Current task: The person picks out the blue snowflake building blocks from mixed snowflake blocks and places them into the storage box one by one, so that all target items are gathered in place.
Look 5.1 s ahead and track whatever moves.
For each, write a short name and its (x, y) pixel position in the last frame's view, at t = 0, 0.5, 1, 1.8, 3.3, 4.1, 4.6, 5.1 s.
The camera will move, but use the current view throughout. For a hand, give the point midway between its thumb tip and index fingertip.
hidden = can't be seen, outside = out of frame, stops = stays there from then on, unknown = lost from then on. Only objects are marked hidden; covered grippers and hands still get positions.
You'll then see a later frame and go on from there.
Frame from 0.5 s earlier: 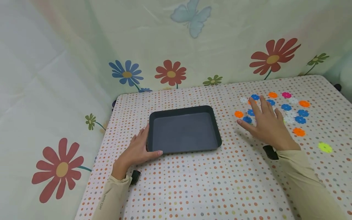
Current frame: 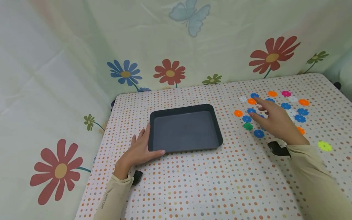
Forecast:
blue snowflake block: (246, 119) (246, 119) (246, 119) (246, 119) (218, 110) (192, 111) (177, 116) (165, 118)
right hand: (259, 105) (259, 114) (256, 119) (256, 120) (228, 109) (201, 109) (186, 114) (176, 117)

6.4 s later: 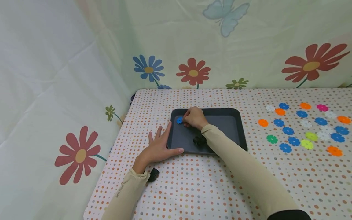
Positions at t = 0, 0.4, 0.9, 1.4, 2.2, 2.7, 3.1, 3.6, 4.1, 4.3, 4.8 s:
right hand: (191, 120) (191, 120) (193, 119) (212, 117) (249, 118) (271, 123) (282, 128) (297, 138) (299, 146) (298, 149) (297, 150)

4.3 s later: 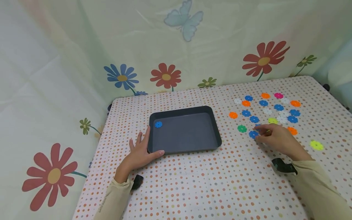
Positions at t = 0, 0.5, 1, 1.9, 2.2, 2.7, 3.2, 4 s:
blue snowflake block: (254, 134) (254, 134) (255, 136) (243, 129) (240, 126) (231, 120) (220, 122) (199, 123)
right hand: (263, 134) (262, 135) (265, 135) (252, 127) (249, 123) (241, 117) (230, 120) (209, 121)

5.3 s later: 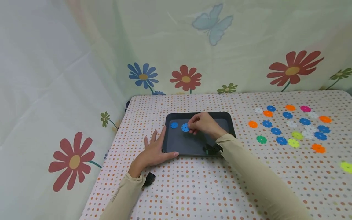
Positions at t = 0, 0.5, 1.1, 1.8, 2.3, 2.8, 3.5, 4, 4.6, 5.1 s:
blue snowflake block: (185, 128) (177, 131) (173, 134) stops
right hand: (195, 127) (187, 131) (183, 133) (184, 133) (184, 133) (185, 131) (196, 125) (210, 120) (236, 112) (261, 114)

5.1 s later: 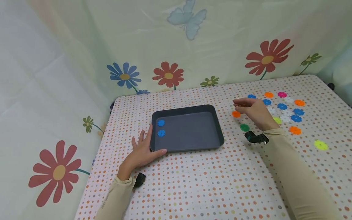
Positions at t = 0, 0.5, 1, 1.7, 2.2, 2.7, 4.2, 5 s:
blue snowflake block: (249, 112) (249, 112) (248, 112) (248, 111) (233, 110) (213, 116) (164, 137) (162, 143)
right hand: (242, 104) (253, 106) (257, 112) (258, 108) (242, 107) (221, 113) (174, 136) (171, 141)

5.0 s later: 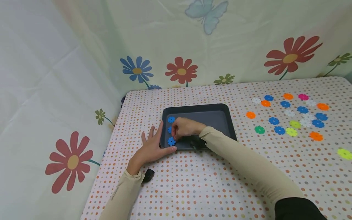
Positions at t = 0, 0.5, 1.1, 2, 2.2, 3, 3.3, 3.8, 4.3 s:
right hand: (182, 139) (182, 139) (180, 135) (225, 112) (239, 109) (272, 104) (280, 110) (285, 119) (284, 121)

